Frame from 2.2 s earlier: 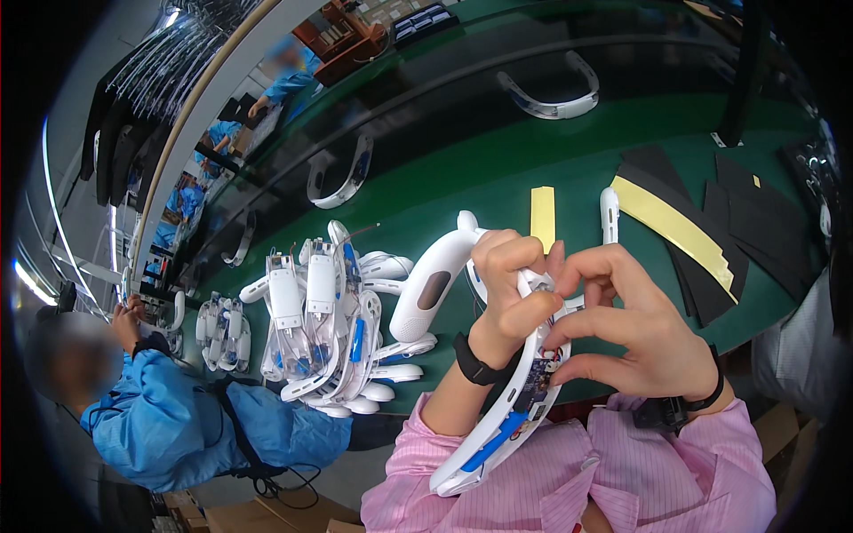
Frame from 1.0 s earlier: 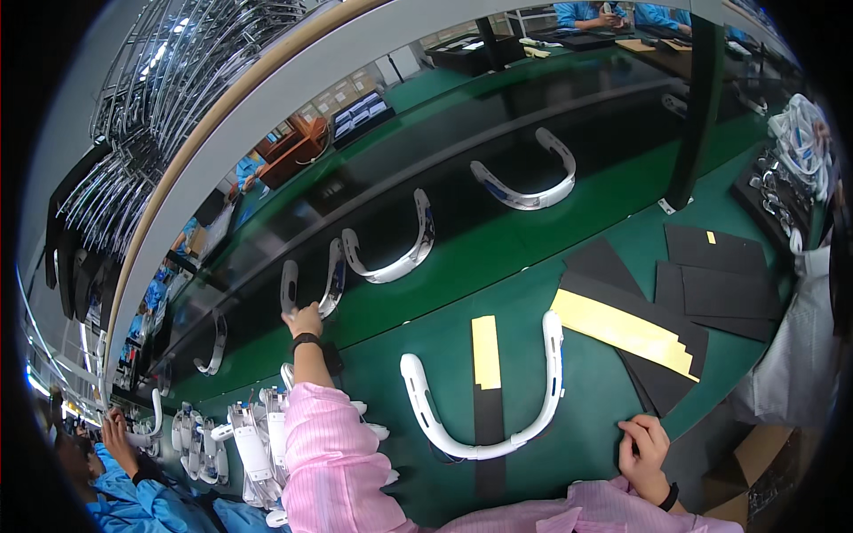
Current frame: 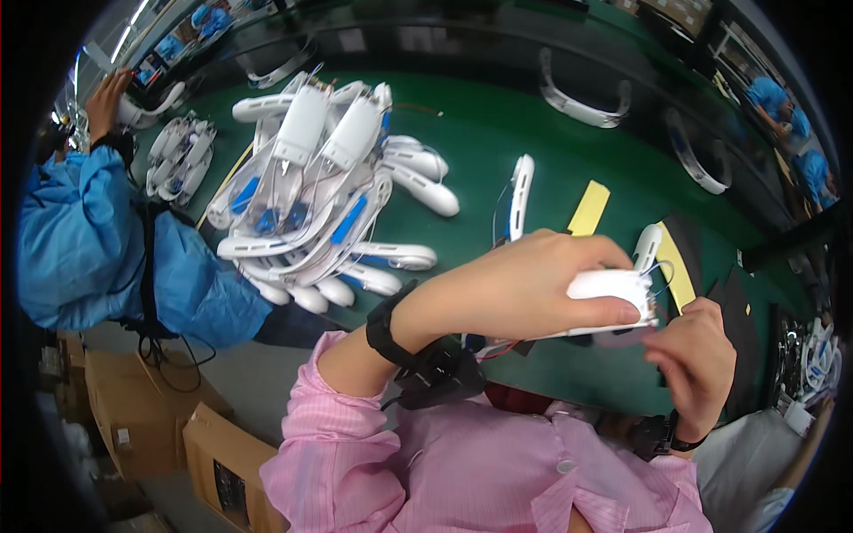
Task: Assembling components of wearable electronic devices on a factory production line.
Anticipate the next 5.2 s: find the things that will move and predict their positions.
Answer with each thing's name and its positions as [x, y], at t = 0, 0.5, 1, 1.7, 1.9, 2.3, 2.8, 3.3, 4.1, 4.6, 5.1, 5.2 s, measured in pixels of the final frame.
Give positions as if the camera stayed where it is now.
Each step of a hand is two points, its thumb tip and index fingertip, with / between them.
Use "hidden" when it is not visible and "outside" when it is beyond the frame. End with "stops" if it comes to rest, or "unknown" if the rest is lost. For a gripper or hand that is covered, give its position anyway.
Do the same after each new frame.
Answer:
white U-shaped neck fan: [606, 296] [582, 303] [601, 322] [602, 314] [601, 311] [601, 350] [609, 364] [609, 359] [596, 340] [665, 388] [612, 261] [611, 258]
left hand: [621, 317]/[613, 284] [509, 338]/[508, 326] [497, 337]/[503, 317] [501, 350]/[503, 318] [526, 303]/[531, 258] [680, 349]/[625, 372] [639, 338]/[603, 324] [524, 405]/[529, 380] [642, 317]/[619, 315] [623, 444]/[658, 342] [624, 262]/[635, 274] [631, 250]/[636, 263]
right hand: [638, 370]/[650, 345] [659, 313]/[662, 307] [665, 330]/[680, 267] [687, 287]/[678, 290] [681, 290]/[673, 291] [672, 314]/[672, 300] [674, 350]/[675, 334] [667, 344]/[669, 328] [668, 308]/[665, 301] [693, 378]/[713, 357] [632, 310]/[641, 300] [620, 311]/[628, 305]

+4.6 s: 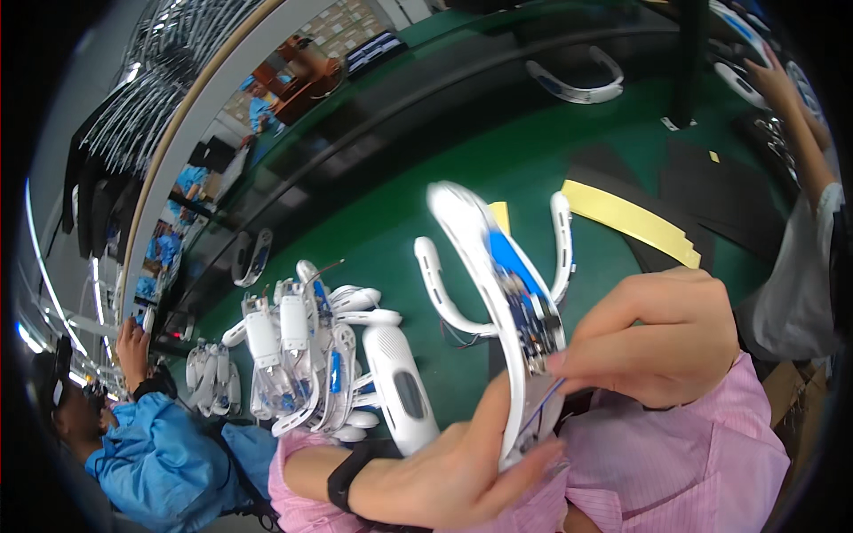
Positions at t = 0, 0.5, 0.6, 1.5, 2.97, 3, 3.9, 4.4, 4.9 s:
white U-shaped neck fan: [507, 420] [439, 338] [440, 332] [433, 347] [455, 317] [454, 315] [458, 147] [485, 143] [485, 143]
white U-shaped neck fan: [251, 274] [251, 274] [251, 274] [251, 274] [251, 274] [251, 274] [251, 274] [327, 233] [313, 186]
left hand: [556, 460]/[541, 354] [516, 279]/[499, 302] [510, 268]/[486, 297] [493, 282]/[479, 340] [520, 275]/[511, 316] [523, 273]/[513, 313] [472, 157]/[471, 146] [329, 231]/[330, 231] [346, 172]/[334, 160]
right hand: [570, 384]/[565, 360] [486, 350]/[488, 337] [488, 351]/[492, 341] [496, 401]/[483, 384] [520, 403]/[504, 377] [522, 402]/[508, 373] [644, 328]/[645, 300] [670, 337]/[663, 325] [656, 320]/[652, 301]

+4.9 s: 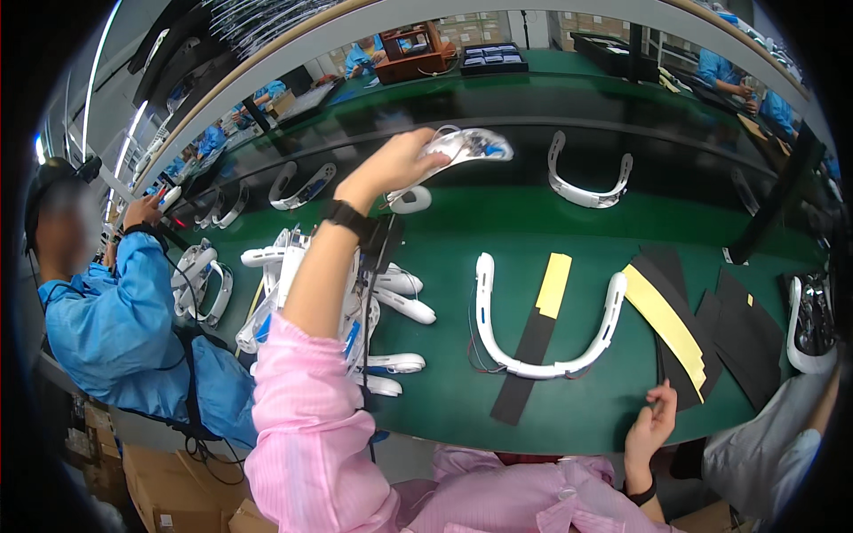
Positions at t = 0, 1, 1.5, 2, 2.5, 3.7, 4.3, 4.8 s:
white U-shaped neck fan: [420, 160] [496, 389] [502, 389] [553, 450] [552, 406] [580, 357] [595, 360] [564, 220]
left hand: [448, 160]/[438, 143] [482, 411]/[477, 399] [467, 408]/[458, 364] [618, 437]/[596, 460] [564, 381]/[580, 355] [549, 319]/[545, 341] [563, 327]/[566, 340] [561, 232]/[566, 224]
right hand: [645, 412]/[650, 394] [624, 363]/[630, 345] [648, 319]/[640, 312] [646, 377]/[647, 370] [576, 385]/[577, 366] [557, 416]/[547, 400] [563, 413]/[557, 374] [651, 395]/[650, 385]

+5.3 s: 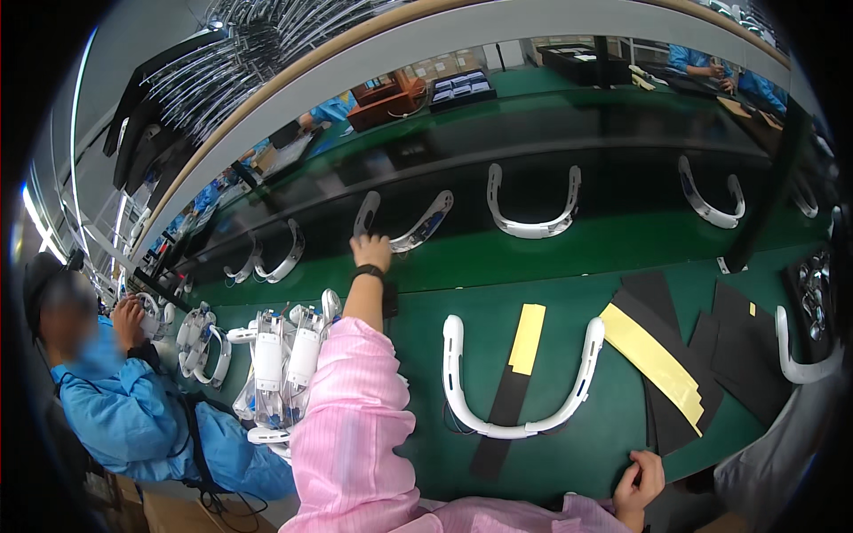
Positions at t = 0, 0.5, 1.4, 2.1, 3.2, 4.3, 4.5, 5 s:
white U-shaped neck fan: [389, 247] [376, 274] [415, 469] [412, 475] [414, 467] [443, 482] [432, 510] [418, 496]
left hand: [385, 249]/[385, 239] [422, 232]/[423, 228] [426, 476]/[418, 445] [421, 468]/[416, 456] [428, 459]/[422, 449] [532, 481]/[528, 472] [506, 515]/[515, 503] [503, 447]/[495, 423]
right hand: [638, 464]/[636, 456] [636, 420]/[632, 406] [562, 463]/[554, 446] [567, 459]/[560, 447] [562, 448]/[559, 442] [577, 444]/[575, 428] [580, 476]/[576, 466] [488, 472]/[492, 459]

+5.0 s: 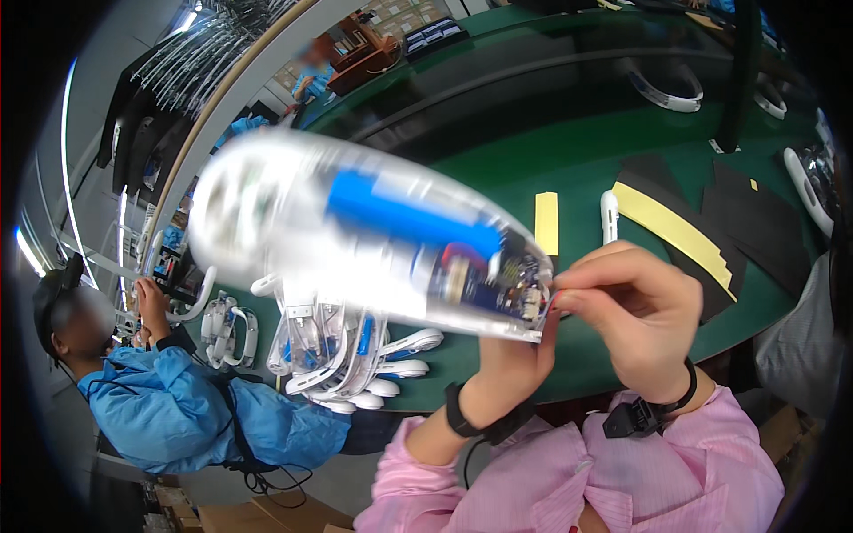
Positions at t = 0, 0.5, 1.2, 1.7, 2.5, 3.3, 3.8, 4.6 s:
white U-shaped neck fan: [513, 286] [506, 277] [499, 279] [545, 212] [545, 134] stops
white U-shaped neck fan: [609, 227] [609, 227] [609, 227] [609, 227] [555, 294] [526, 309] [521, 324] [543, 335]
left hand: [558, 312]/[547, 278] [532, 260]/[510, 253] [529, 262]/[512, 263] [543, 222]/[576, 188] [543, 335]/[542, 312] [499, 361]/[528, 300] [484, 354]/[508, 310] [514, 397]/[504, 376]
right hand: [563, 302]/[565, 279] [538, 310]/[522, 307] [552, 330]/[532, 279] [636, 227]/[609, 186] [608, 332]/[596, 321] [653, 264]/[648, 264] [631, 299]/[633, 281] [649, 307]/[639, 282]

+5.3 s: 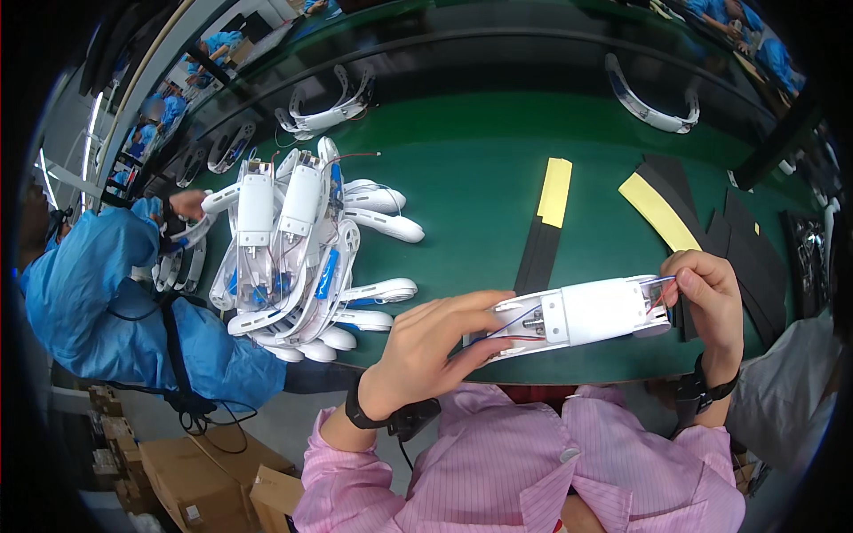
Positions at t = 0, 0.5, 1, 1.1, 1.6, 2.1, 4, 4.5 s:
white U-shaped neck fan: [593, 310] [598, 312] [612, 334] [613, 333] [596, 367] [583, 257] [582, 185] [516, 97]
left hand: [498, 339]/[497, 323] [513, 301]/[517, 257] [671, 308]/[640, 343] [668, 307]/[642, 342] [630, 363]/[631, 317] [577, 243]/[566, 236] [608, 217]/[625, 191] [498, 95]/[507, 75]
right hand: [679, 275]/[667, 288] [688, 273]/[682, 281] [694, 275]/[692, 268] [691, 269]/[687, 263] [690, 279]/[696, 267] [606, 292]/[599, 280] [657, 250]/[666, 200] [656, 331]/[653, 317]

